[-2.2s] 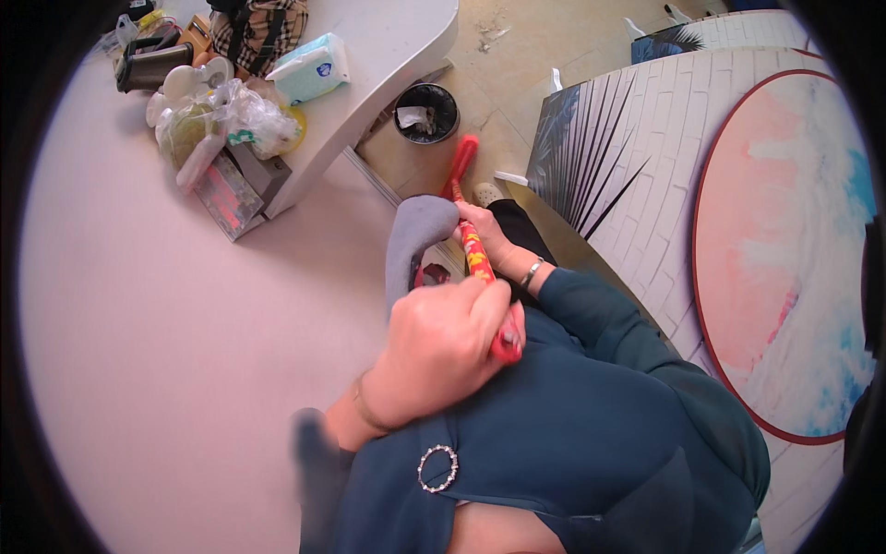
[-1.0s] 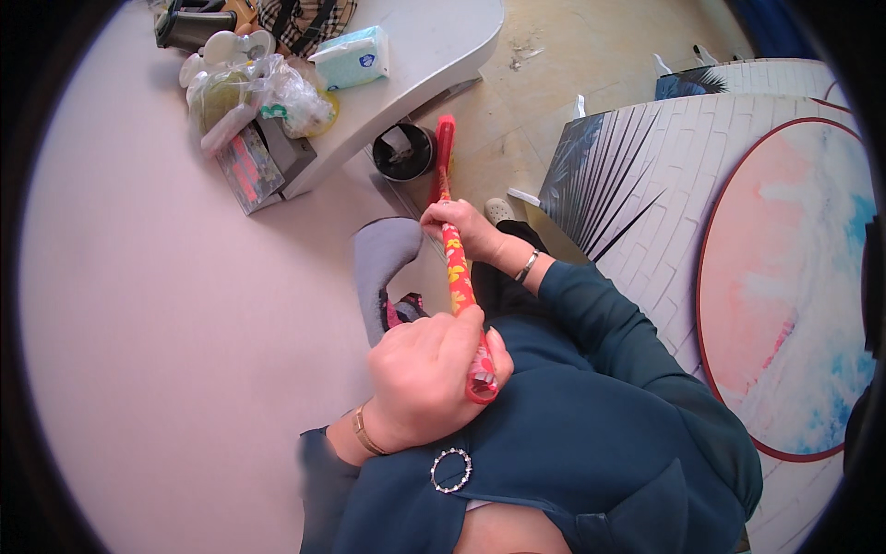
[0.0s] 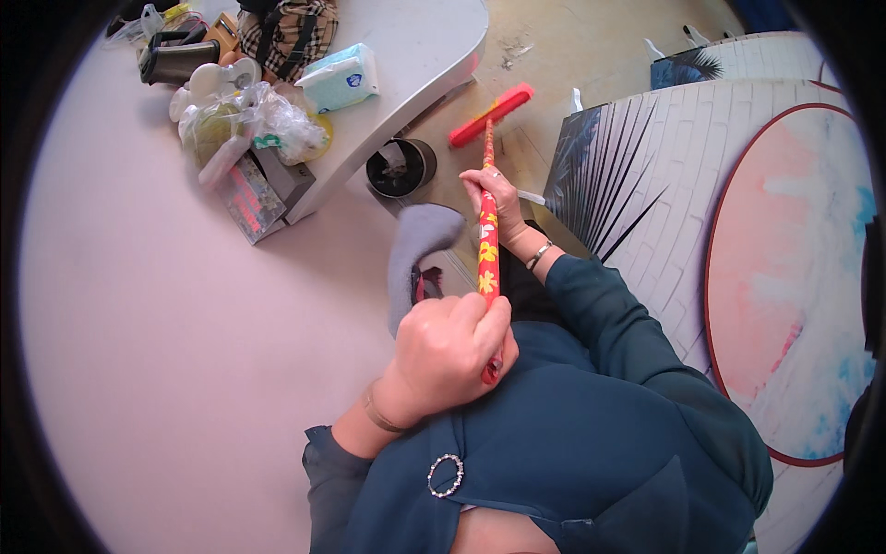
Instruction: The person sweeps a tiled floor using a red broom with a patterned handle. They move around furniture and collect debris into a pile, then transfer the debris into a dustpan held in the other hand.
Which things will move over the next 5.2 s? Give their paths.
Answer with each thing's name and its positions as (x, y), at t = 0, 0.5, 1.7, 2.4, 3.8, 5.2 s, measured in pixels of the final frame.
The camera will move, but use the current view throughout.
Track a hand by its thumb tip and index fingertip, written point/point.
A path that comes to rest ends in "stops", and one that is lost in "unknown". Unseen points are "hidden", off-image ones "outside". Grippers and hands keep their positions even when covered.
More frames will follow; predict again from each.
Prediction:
red broom with patterned handle: (489, 222) (498, 211) outside outside (546, 34) outside
grey cap with pink lining: (417, 249) (449, 244) outside outside outside outside
left hand: (495, 323)/(501, 310) (496, 314)/(512, 296) outside outside (533, 48)/(543, 36) outside
right hand: (466, 183)/(467, 179) (477, 173)/(478, 168) (525, 3)/(535, 7) outside (536, 30)/(540, 43) outside

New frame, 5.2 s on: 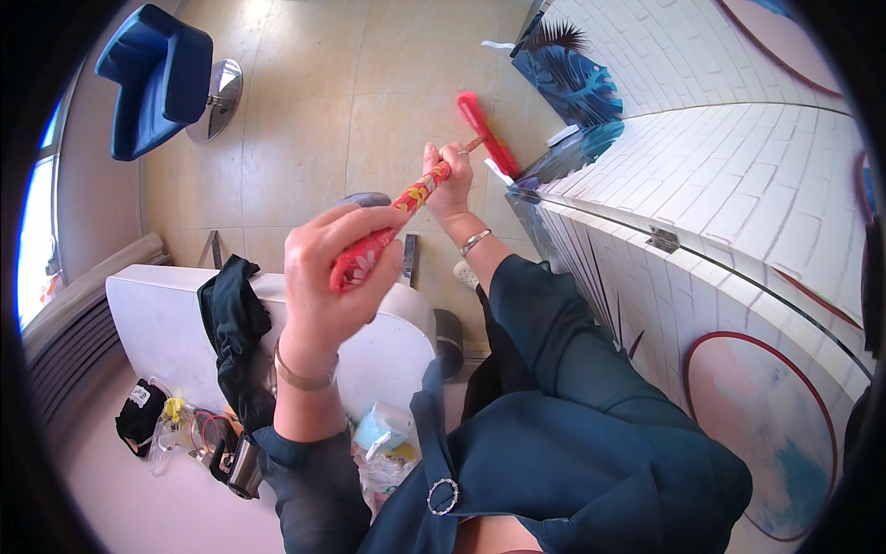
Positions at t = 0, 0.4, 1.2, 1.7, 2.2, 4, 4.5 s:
red broom with patterned handle: (432, 180) (439, 180) (469, 181) (429, 239) (471, 366) (528, 433) (541, 441)
grey cap with pink lining: (364, 201) (366, 203) (414, 237) (384, 304) (454, 443) (527, 505) (546, 501)
left hand: (397, 244)/(403, 217) (403, 298)/(418, 271) (461, 242)/(458, 223) (458, 311)/(451, 295) (499, 452)/(499, 449) (551, 494)/(548, 492) (562, 499)/(558, 496)
right hand: (427, 143)/(438, 163) (428, 136)/(441, 159) (459, 148)/(471, 158) (399, 209)/(413, 212) (441, 325)/(457, 327) (498, 390)/(509, 388) (510, 399)/(522, 398)

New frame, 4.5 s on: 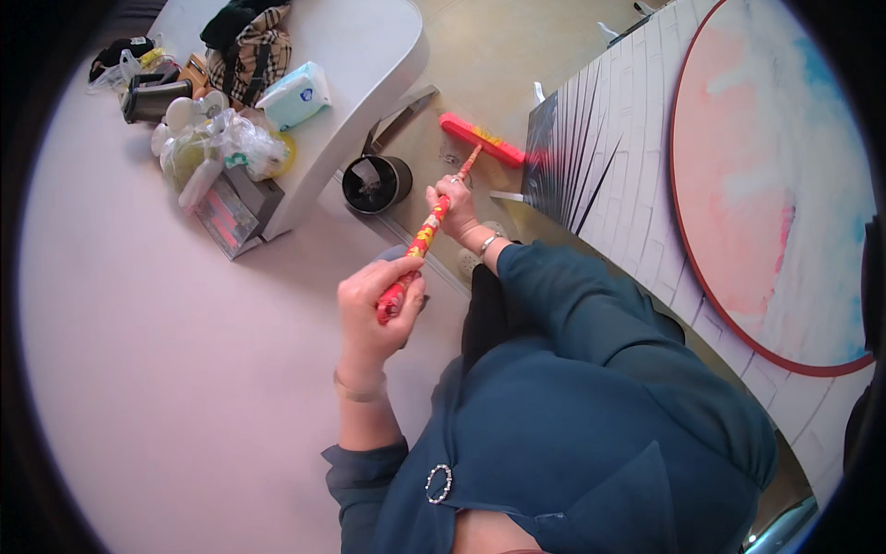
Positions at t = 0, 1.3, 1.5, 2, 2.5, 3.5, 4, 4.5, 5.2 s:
red broom with patterned handle: (435, 219) (415, 228) (406, 226) (445, 254) (457, 270) (466, 260) (445, 255) (468, 237) (469, 308)
grey cap with pink lining: (393, 255) (365, 256) (353, 245) (415, 310) (420, 336) (402, 319) (378, 301) (435, 294) (441, 392)
left hand: (416, 279)/(415, 261) (401, 298)/(404, 274) (393, 300)/(390, 283) (456, 323)/(449, 311) (472, 340)/(464, 326) (472, 343)/(470, 329) (448, 331)/(446, 317) (485, 306)/(480, 292) (496, 382)/(487, 375)
right hand: (427, 188)/(438, 198) (407, 196)/(419, 208) (394, 195)/(409, 202) (431, 240)/(442, 239) (444, 255)/(451, 253) (447, 232)/(462, 235) (428, 226)/(444, 232) (452, 219)/(465, 220) (458, 283)/(465, 281)

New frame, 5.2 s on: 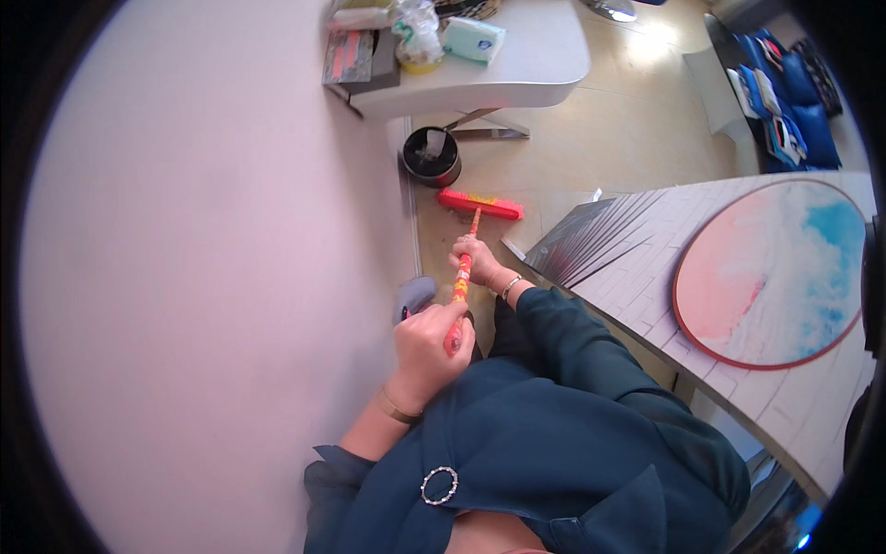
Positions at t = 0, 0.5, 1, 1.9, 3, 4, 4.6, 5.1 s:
red broom with patterned handle: (464, 270) (450, 300) (465, 320) (516, 342) (506, 337) (498, 362) (517, 396) (529, 406)
grey cap with pink lining: (414, 296) (414, 347) (415, 398) (477, 410) (452, 394) (470, 435) (515, 462) (534, 465)
left hand: (467, 321)/(466, 308) (457, 361)/(454, 350) (474, 385)/(466, 376) (528, 413)/(526, 405) (529, 417)/(531, 407) (531, 419)/(523, 410) (556, 444)/(549, 442) (572, 448)/(562, 448)
right hand: (452, 260)/(460, 262) (442, 285)/(451, 285) (456, 295)/(462, 295) (500, 310)/(509, 311) (481, 303)/(495, 307) (479, 337)/(488, 335) (501, 374)/(506, 371) (512, 384)/(516, 381)

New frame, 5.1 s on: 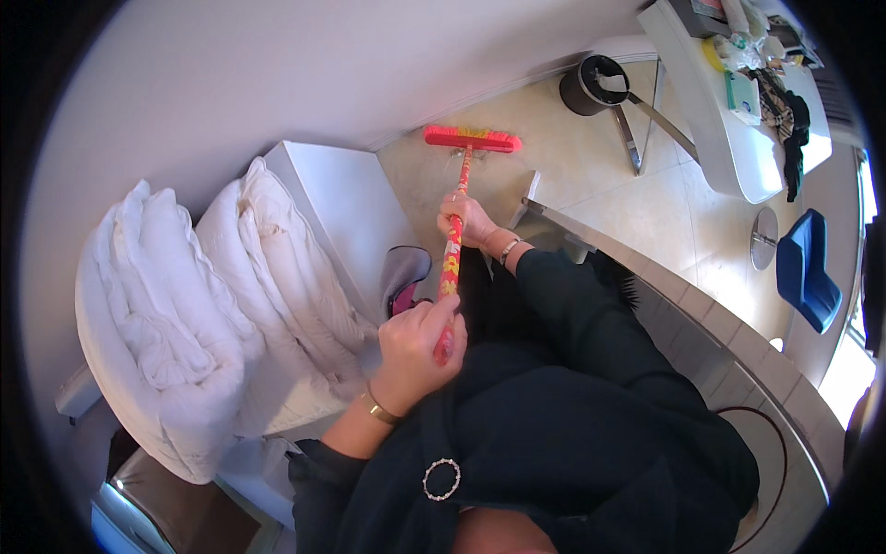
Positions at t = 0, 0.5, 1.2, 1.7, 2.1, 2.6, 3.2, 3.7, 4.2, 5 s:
red broom with patterned handle: (454, 238) (452, 236) (423, 261) (419, 262) (423, 269) (457, 264) (465, 269) (463, 251) (428, 361) (440, 375)
grey cap with pink lining: (404, 277) (406, 289) (404, 334) (385, 326) (382, 332) (420, 301) (430, 300) (400, 311) (369, 417) (421, 433)
left hand: (460, 316)/(459, 297) (450, 311)/(445, 293) (443, 339)/(433, 325) (435, 342)/(422, 326) (438, 358)/(427, 339) (460, 342)/(460, 323) (463, 352)/(468, 333) (474, 340)/(472, 323) (435, 435)/(431, 430) (445, 451)/(445, 444)
right hand: (443, 221)/(450, 222) (448, 213)/(456, 214) (415, 247)/(422, 243) (415, 249)/(421, 245) (418, 254)/(426, 252) (444, 240)/(456, 243) (449, 241)/(461, 247) (444, 232)/(452, 233) (422, 326)/(430, 326) (425, 335)/(434, 336)

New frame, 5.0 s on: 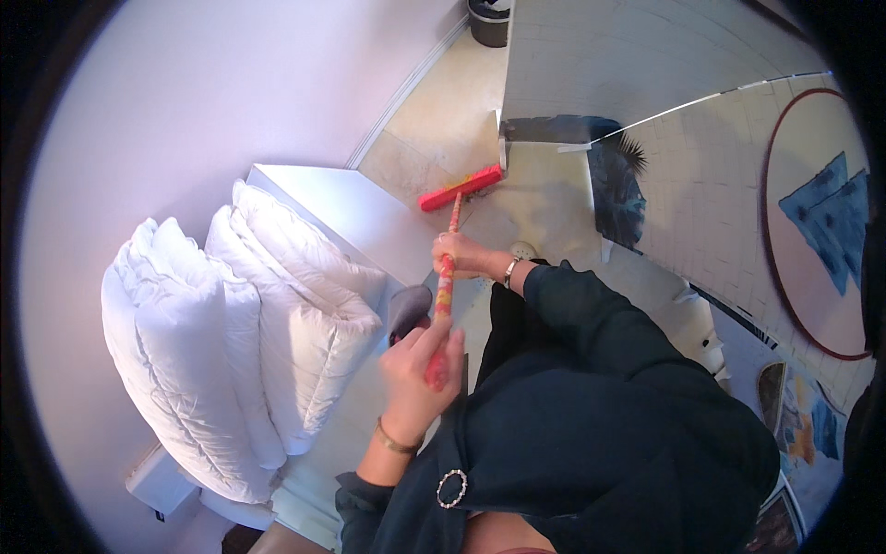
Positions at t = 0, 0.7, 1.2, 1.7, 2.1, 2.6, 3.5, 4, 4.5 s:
red broom with patterned handle: (446, 277) (451, 276) (436, 258) (458, 294) (472, 331) (483, 380) (534, 269) (539, 291) (532, 313)
grey cap with pink lining: (408, 312) (425, 311) (423, 298) (453, 340) (459, 379) (420, 436) (510, 302) (526, 329) (535, 355)
left hand: (452, 332)/(448, 321) (461, 329)/(458, 316) (460, 308)/(455, 297) (467, 359)/(463, 349) (488, 396)/(487, 389) (469, 461)/(477, 455) (533, 329)/(524, 323) (549, 356)/(544, 350) (544, 376)/(540, 370)
right hand: (435, 266)/(445, 263) (441, 271)/(447, 265) (419, 254)/(427, 246) (443, 280)/(455, 277) (450, 306)/(460, 303) (473, 332)/(483, 338) (521, 238)/(530, 246) (516, 270)/(525, 267) (509, 286)/(519, 286)

